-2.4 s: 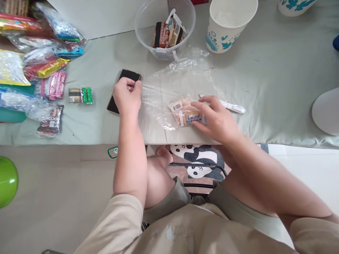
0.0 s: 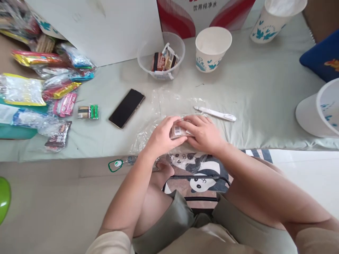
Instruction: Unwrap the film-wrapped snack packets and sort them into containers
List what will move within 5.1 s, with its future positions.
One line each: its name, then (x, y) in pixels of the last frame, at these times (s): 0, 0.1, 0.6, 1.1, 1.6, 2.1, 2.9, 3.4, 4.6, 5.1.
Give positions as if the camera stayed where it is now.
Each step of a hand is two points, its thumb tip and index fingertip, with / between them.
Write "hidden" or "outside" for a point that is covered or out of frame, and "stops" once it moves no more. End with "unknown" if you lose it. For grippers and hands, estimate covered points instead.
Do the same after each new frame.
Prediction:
beige biscuit packets: (181, 131) (180, 127) (195, 52) (155, 57) stops
clear plastic film: (167, 116) (167, 116) (168, 124) (169, 123) (183, 126) (189, 130) (172, 116) (176, 120) (172, 144) (177, 144)
left hand: (182, 136)/(180, 119) (182, 135)/(176, 113) (193, 136)/(190, 120) (193, 137)/(191, 126) (165, 119)/(165, 113) (151, 107)/(150, 113) (131, 103)/(131, 107) (133, 107)/(132, 102) (130, 153)/(129, 158) (141, 147)/(135, 141)
right hand: (185, 133)/(176, 123) (187, 129)/(177, 120) (191, 52)/(187, 56) (163, 36)/(157, 28) (187, 92)/(188, 97) unknown

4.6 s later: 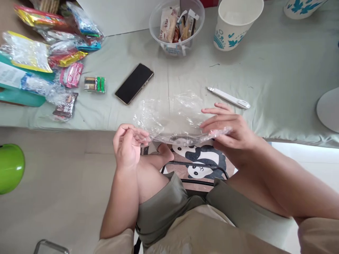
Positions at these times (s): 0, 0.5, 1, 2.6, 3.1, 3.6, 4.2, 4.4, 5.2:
clear plastic film: (177, 121) (181, 125) (183, 122) (225, 124) (224, 120) (221, 114) (213, 122) (220, 107) (217, 112)
left hand: (135, 125)/(133, 131) (145, 124)/(139, 118) (146, 122)/(136, 116) (210, 136)/(206, 136) (206, 129)/(189, 133) (205, 127)/(192, 137) (212, 103)/(212, 109) (213, 109)/(207, 108) (198, 95)/(199, 107)
right hand: (207, 135)/(202, 135) (216, 119)/(223, 131) (217, 123)/(221, 106) (229, 127)/(232, 123) (235, 124)/(244, 108) (212, 136)/(209, 123) (222, 110)/(216, 111) (249, 92)/(241, 87) (240, 93)/(227, 110)

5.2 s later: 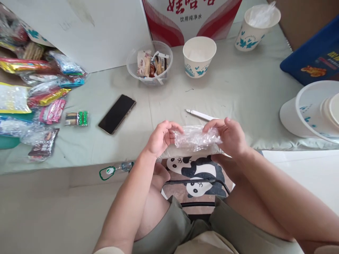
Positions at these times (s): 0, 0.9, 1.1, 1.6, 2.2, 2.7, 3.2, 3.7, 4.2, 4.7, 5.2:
clear plastic film: (196, 138) (186, 128) (186, 128) (191, 47) hidden hidden hidden (196, 58) stops
green-edged snack packets: (77, 119) (77, 119) (77, 119) (77, 119) (77, 119) (73, 110) (163, 126) (176, 112) (177, 113) (171, 113) (186, 125)
clear plastic film: (77, 119) (77, 119) (77, 119) (77, 119) (77, 119) (73, 110) (164, 127) (176, 112) (178, 113) (171, 113) (186, 125)
white utility knife: (203, 116) (203, 116) (203, 116) (203, 116) (203, 116) (204, 115) (205, 113) (206, 111) (188, 121) (209, 112) (211, 112)
left hand: (176, 123)/(181, 132) (184, 128)/(190, 122) (184, 127)/(184, 116) (181, 116)/(182, 117) (144, 115)/(148, 116) (134, 129)/(126, 126) (165, 118)/(164, 114) (174, 114)/(171, 103) (174, 114)/(174, 103) (165, 111)/(163, 100) (183, 119)/(187, 116)
right hand: (212, 120)/(206, 133) (190, 136)/(191, 120) (191, 129)/(192, 128) (198, 51)/(196, 47) (119, 71)/(122, 73) (83, 116)/(77, 106) unknown

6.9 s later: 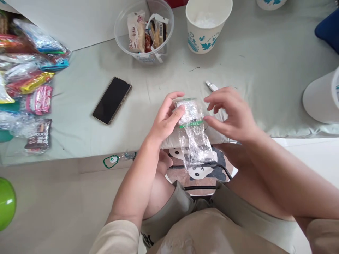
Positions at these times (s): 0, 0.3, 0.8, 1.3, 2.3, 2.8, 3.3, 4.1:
green-edged snack packets: (190, 114) (194, 123) (188, 107) (186, 109) (199, 104) (190, 112) (181, 115) (192, 110)
clear plastic film: (193, 135) (193, 139) (188, 110) (187, 111) (184, 118) (180, 115) (166, 124) (153, 116)
left hand: (184, 104)/(183, 96) (192, 117)/(197, 103) (196, 117)/(183, 101) (181, 121)/(179, 128) (161, 99)/(165, 115) (157, 103)/(157, 116) (137, 94)/(141, 112) (102, 101)/(112, 114)
right hand: (208, 114)/(206, 109) (208, 104)/(207, 110) (208, 104)/(205, 93) (191, 116)/(189, 106) (209, 106)/(202, 90) (184, 116)/(191, 96) (182, 120)/(185, 106) (182, 116)/(189, 100)

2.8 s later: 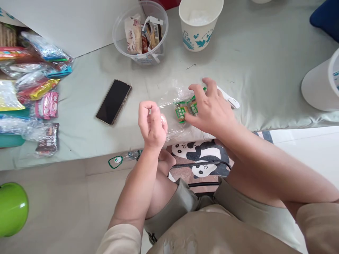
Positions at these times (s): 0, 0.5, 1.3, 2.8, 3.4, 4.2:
green-edged snack packets: (188, 108) (179, 112) (189, 105) (135, 40) (139, 32) (139, 32)
clear plastic film: (177, 111) (164, 120) (152, 114) (151, 120) (157, 126) (182, 135)
left hand: (154, 99)/(156, 113) (134, 91)/(139, 109) (103, 101)/(113, 113) (114, 98)/(114, 108) (121, 103)/(124, 114) (181, 112)/(175, 117)
right hand: (182, 112)/(188, 93) (180, 117)/(183, 103) (180, 112)/(187, 97) (139, 44)/(133, 38) (178, 101)/(183, 98) (193, 103)/(201, 105)

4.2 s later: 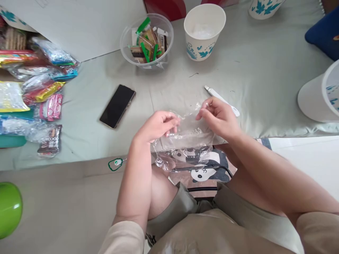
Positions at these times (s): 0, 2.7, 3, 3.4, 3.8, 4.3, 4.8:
clear plastic film: (184, 141) (235, 170) (203, 152) (189, 131) (188, 121) (195, 126) (192, 140)
left hand: (184, 119)/(177, 123) (225, 155)/(211, 148) (178, 112)/(164, 118) (156, 104)/(147, 111) (148, 101)/(136, 106) (152, 116)/(141, 118) (156, 150)/(159, 152)
right hand: (196, 111)/(203, 112) (271, 165)/(264, 158) (213, 132)/(228, 138) (217, 101)/(221, 99) (214, 101)/(219, 98) (234, 103)/(245, 110) (229, 143)/(229, 147)

